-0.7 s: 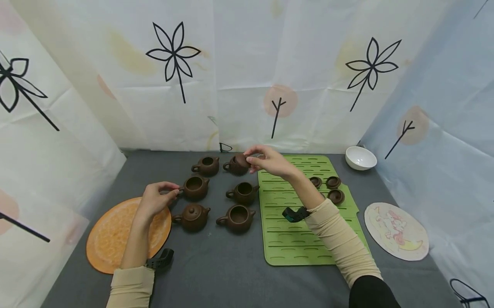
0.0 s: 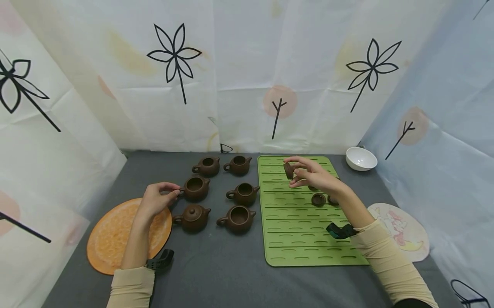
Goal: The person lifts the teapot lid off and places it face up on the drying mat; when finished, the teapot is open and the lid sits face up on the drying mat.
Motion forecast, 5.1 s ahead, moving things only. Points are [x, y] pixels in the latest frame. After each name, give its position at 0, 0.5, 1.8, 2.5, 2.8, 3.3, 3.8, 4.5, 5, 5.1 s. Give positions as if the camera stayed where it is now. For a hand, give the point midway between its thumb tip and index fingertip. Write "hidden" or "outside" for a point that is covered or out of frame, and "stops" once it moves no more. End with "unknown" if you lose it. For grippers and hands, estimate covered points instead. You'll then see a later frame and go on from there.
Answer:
brown clay teapot lid: [289, 170] [301, 181] [299, 196] stops
brown clay teapot lid: [194, 213] [194, 213] [194, 213] [194, 213] [194, 213] [194, 213] [194, 213] [192, 212] [216, 195] [223, 192]
left hand: [178, 191] [177, 191] [176, 195] [176, 213] [177, 217] stops
right hand: [288, 165] [300, 180] [300, 194] [290, 184] [270, 181] [224, 189] [192, 207] [189, 211] [215, 195] [222, 192]

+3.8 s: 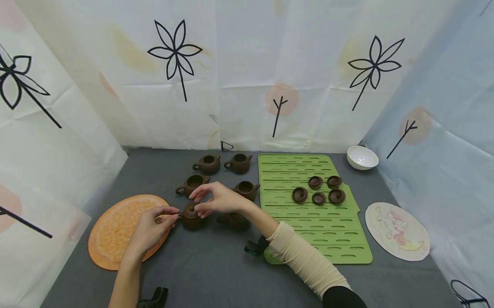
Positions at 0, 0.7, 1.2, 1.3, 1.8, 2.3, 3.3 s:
brown clay teapot lid: [192, 210] [192, 210] [216, 193] [223, 189] [259, 175] [291, 166] [298, 176]
right hand: [191, 205] [189, 209] [215, 193] [222, 190] [260, 173] [290, 162] [298, 174]

